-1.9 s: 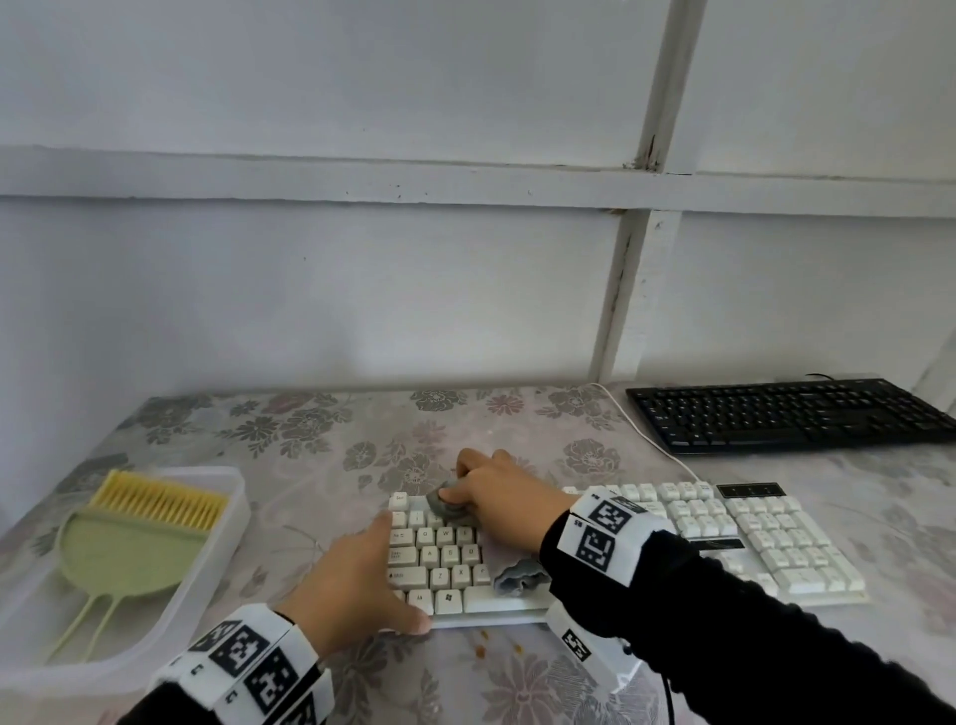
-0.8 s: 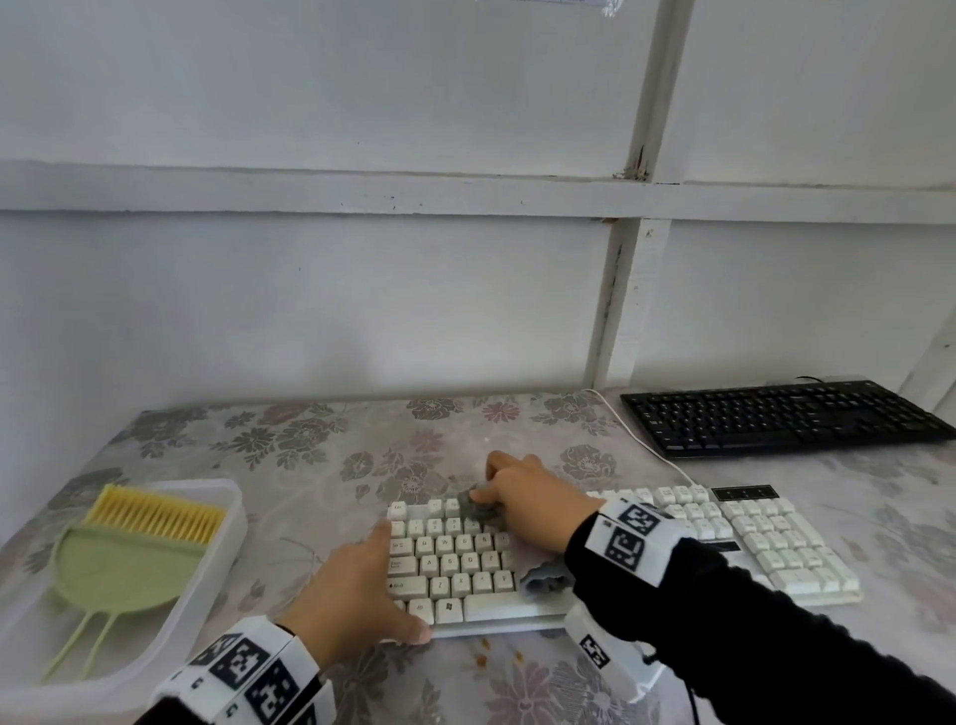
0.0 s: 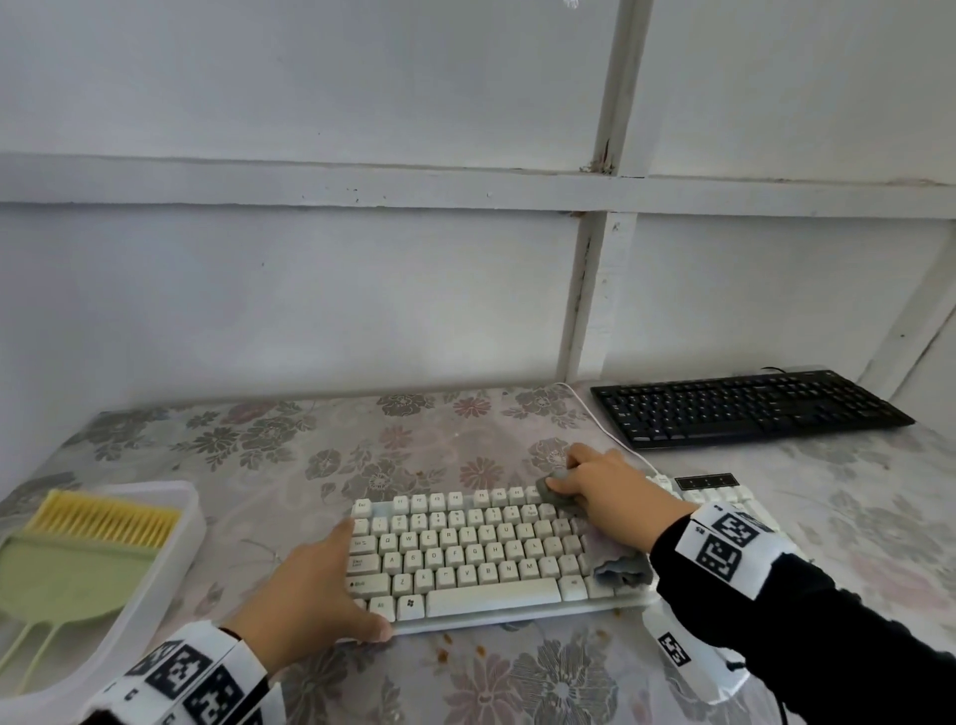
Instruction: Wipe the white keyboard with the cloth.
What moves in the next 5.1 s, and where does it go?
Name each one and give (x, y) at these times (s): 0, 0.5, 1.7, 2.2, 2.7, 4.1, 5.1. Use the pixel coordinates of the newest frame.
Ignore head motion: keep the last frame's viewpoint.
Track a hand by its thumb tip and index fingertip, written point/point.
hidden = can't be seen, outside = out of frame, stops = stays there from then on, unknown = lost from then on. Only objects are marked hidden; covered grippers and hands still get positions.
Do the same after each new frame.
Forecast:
grey cloth: (617, 565) (545, 548) (585, 565) (680, 560) (718, 545) (743, 553) (790, 541)
right hand: (563, 484)/(572, 508) (496, 488)/(509, 497) (546, 500)/(553, 515) (621, 484)/(613, 498) (700, 474)/(678, 488) (686, 481)/(706, 492) (740, 470)/(745, 487)

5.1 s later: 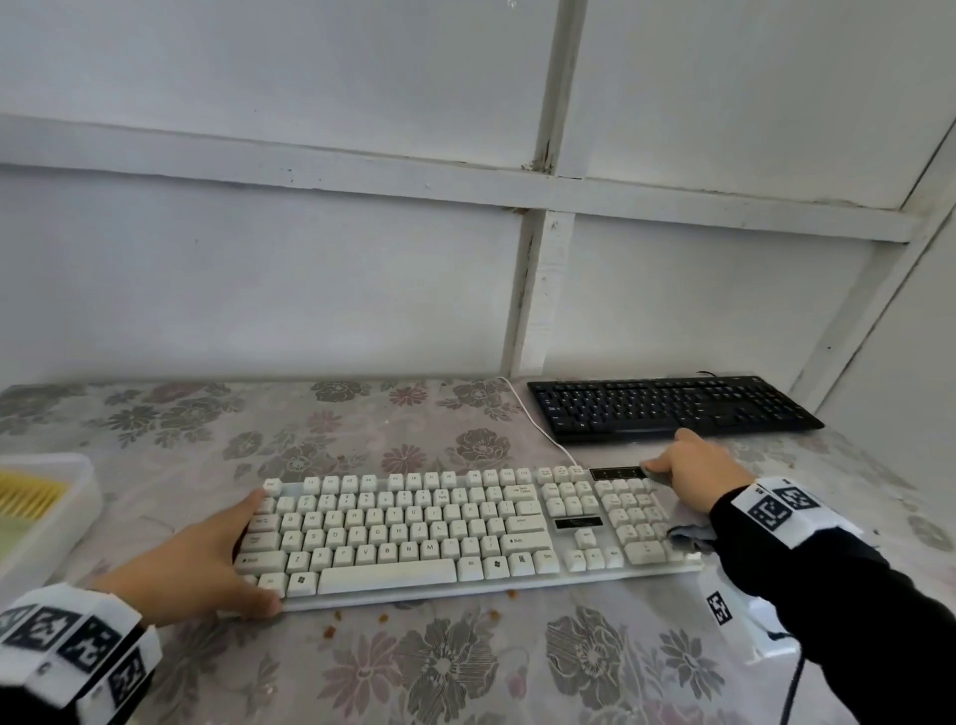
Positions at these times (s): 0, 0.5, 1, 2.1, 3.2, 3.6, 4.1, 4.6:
grey cloth: (690, 531) (691, 537) (431, 533) (309, 591) (409, 566) (493, 573) (486, 542) (543, 558)
left hand: (283, 612)/(272, 482) (290, 606)/(268, 482) (291, 603)/(262, 474) (284, 602)/(241, 468) (286, 600)/(256, 467) stops
right hand: (650, 462)/(656, 479) (650, 477)/(643, 481) (365, 465)/(368, 464) (277, 503)/(269, 510) (363, 484)/(370, 493) (421, 488)/(427, 489) (425, 470)/(436, 483) (480, 481)/(490, 490)

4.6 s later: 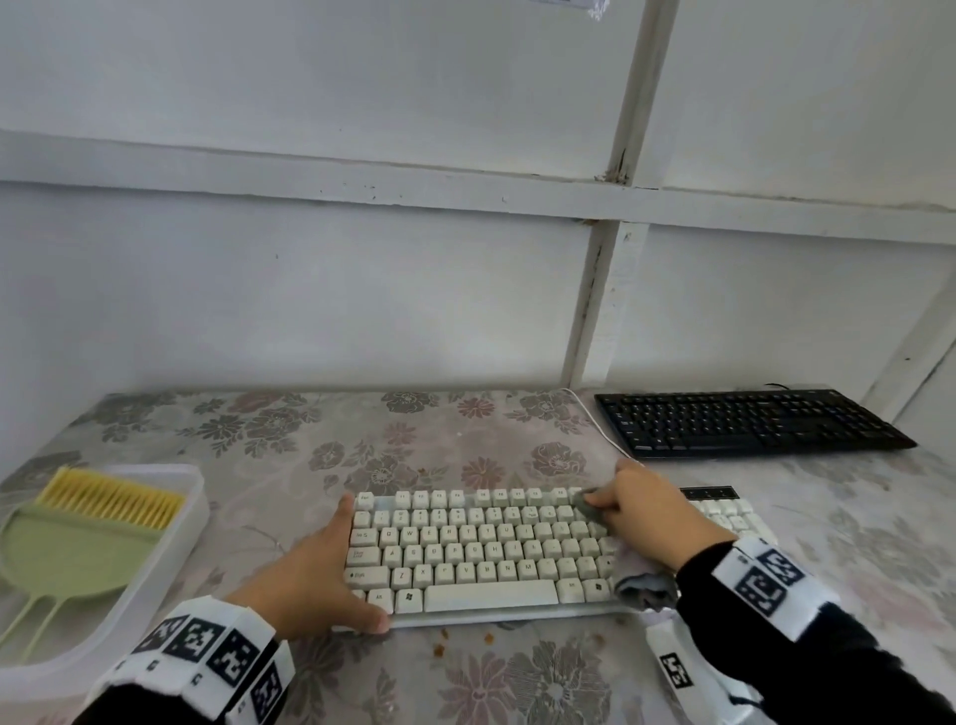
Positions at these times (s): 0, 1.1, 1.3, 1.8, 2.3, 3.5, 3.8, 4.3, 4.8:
grey cloth: (641, 582) (678, 574) (721, 589) (709, 595) (715, 595) (794, 572) (789, 565) (419, 612) (532, 601)
right hand: (571, 500)/(577, 509) (621, 493)/(610, 496) (653, 504)/(642, 509) (652, 508)/(641, 520) (647, 500)/(642, 506) (740, 499)/(736, 513) (742, 494)/(749, 515) (372, 523)/(358, 531) (470, 517)/(479, 525)

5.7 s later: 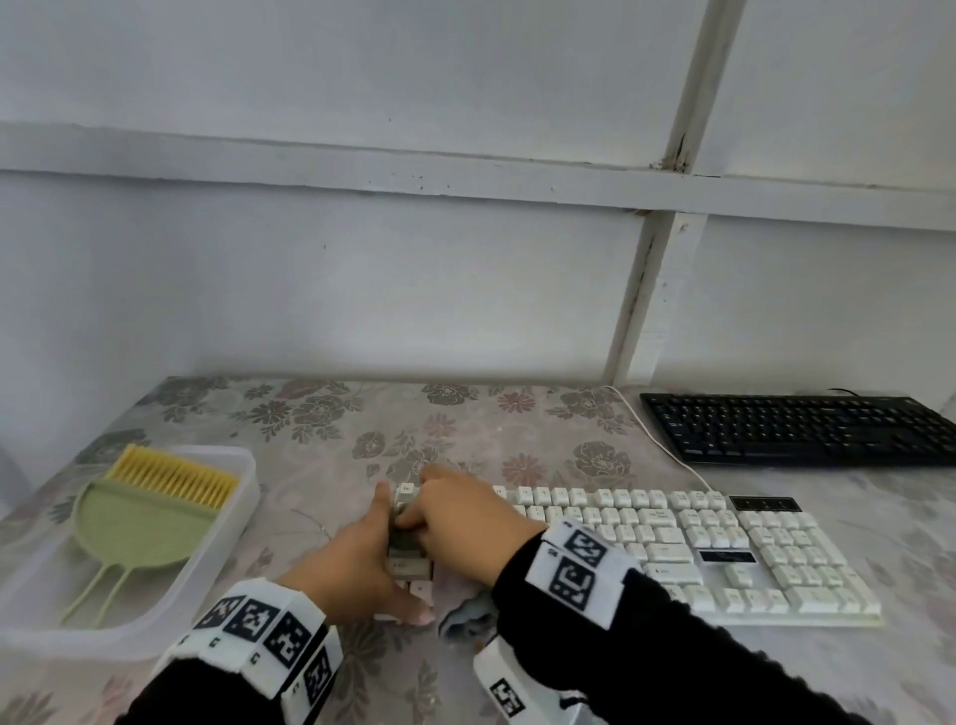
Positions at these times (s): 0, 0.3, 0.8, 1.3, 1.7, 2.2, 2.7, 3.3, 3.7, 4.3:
grey cloth: (465, 611) (556, 616) (612, 622) (575, 607) (703, 620) (562, 614) (752, 611) (790, 630) (770, 614) (854, 631)
left hand: (431, 609)/(382, 470) (437, 611)/(388, 470) (439, 614)/(399, 474) (441, 613)/(403, 476) (439, 617)/(402, 476) (438, 616)/(399, 476) (440, 611)/(400, 475) (448, 629)/(404, 477) (441, 623)/(402, 478) (445, 629)/(416, 478)
right hand: (410, 517)/(397, 524) (476, 527)/(496, 536) (551, 519)/(559, 531) (510, 518)/(510, 521) (616, 525)/(628, 540) (502, 526)/(510, 534) (680, 519)/(693, 546) (703, 530)/(684, 524) (696, 520)/(677, 516) (764, 526)/(748, 525)

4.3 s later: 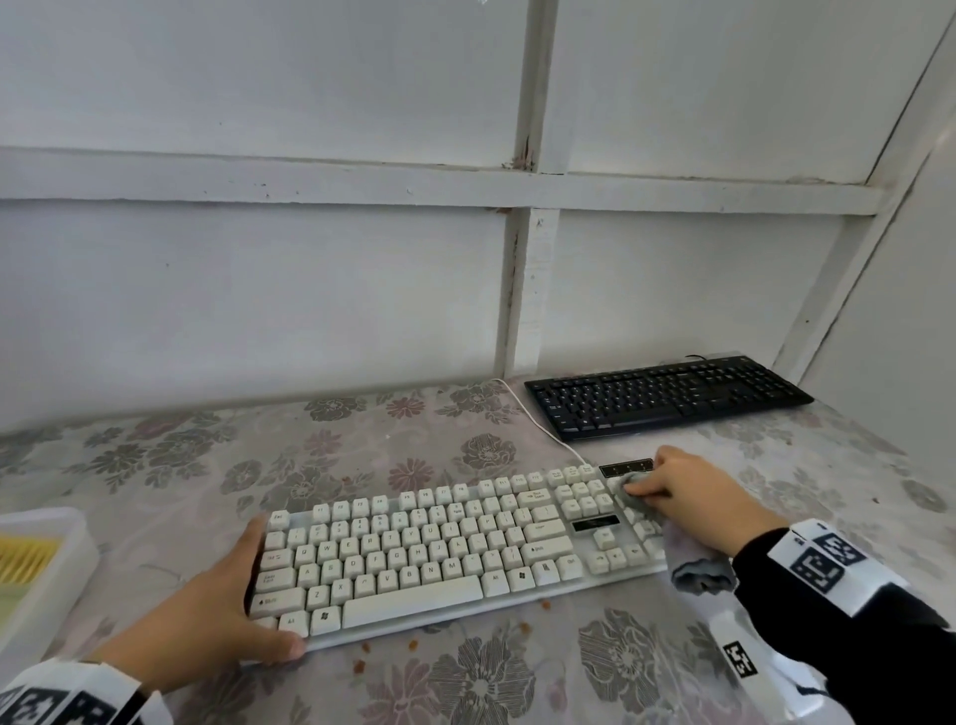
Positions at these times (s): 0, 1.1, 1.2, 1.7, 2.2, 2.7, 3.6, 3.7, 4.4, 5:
grey cloth: (698, 567) (732, 553) (732, 552) (359, 651) (423, 640) (335, 654) (339, 661) (365, 651) (468, 631) (480, 627)
left hand: (311, 659)/(288, 503) (311, 657)/(278, 504) (312, 655)/(276, 505) (311, 641)/(263, 502) (312, 640)/(261, 504) (303, 639)/(256, 500) (306, 635)/(255, 500) (308, 638)/(260, 501) (311, 643)/(267, 505) (312, 644)/(268, 504)
right hand: (623, 489)/(613, 490) (665, 483)/(656, 485) (664, 476)/(657, 482) (291, 562)/(282, 565) (354, 551)/(360, 546) (262, 571)/(259, 573) (279, 561)/(281, 564) (296, 559)/(306, 559) (388, 548)/(390, 556) (398, 545)/(403, 553)

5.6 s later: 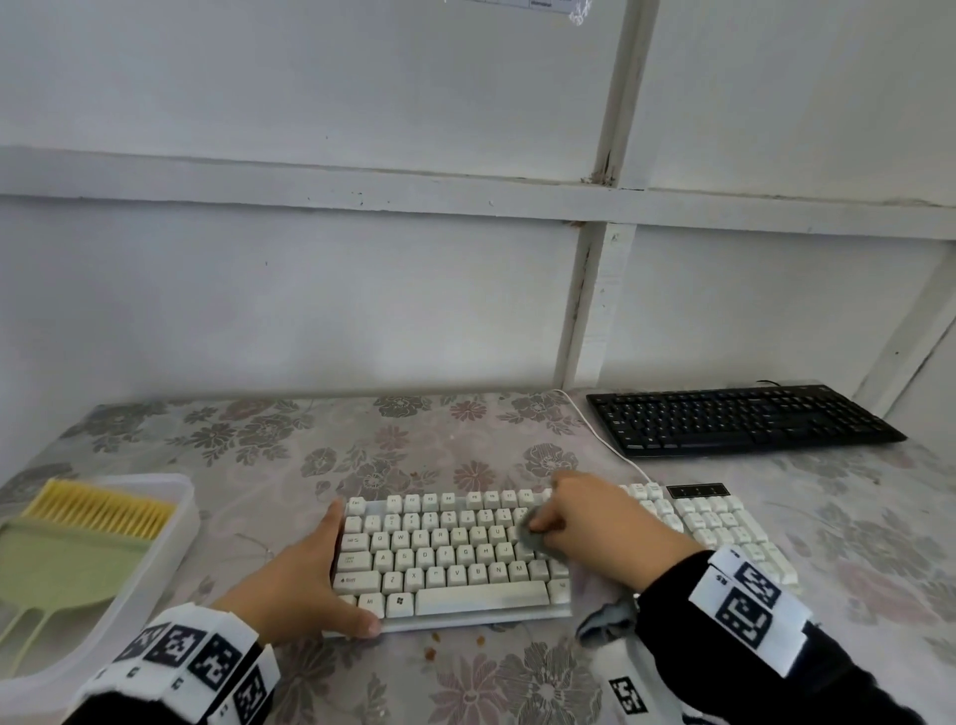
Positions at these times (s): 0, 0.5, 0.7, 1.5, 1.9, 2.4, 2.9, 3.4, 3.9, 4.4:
grey cloth: (602, 611) (696, 620) (739, 601) (748, 608) (735, 610) (780, 623) (823, 619) (809, 622) (769, 581) (425, 660)
right hand: (522, 531)/(531, 541) (614, 541)/(612, 550) (660, 520)/(650, 525) (684, 529)/(677, 551) (675, 533)/(681, 553) (694, 534)/(678, 534) (747, 534)/(734, 539) (726, 536)/(710, 533) (699, 493)/(690, 510) (358, 571)/(342, 576)

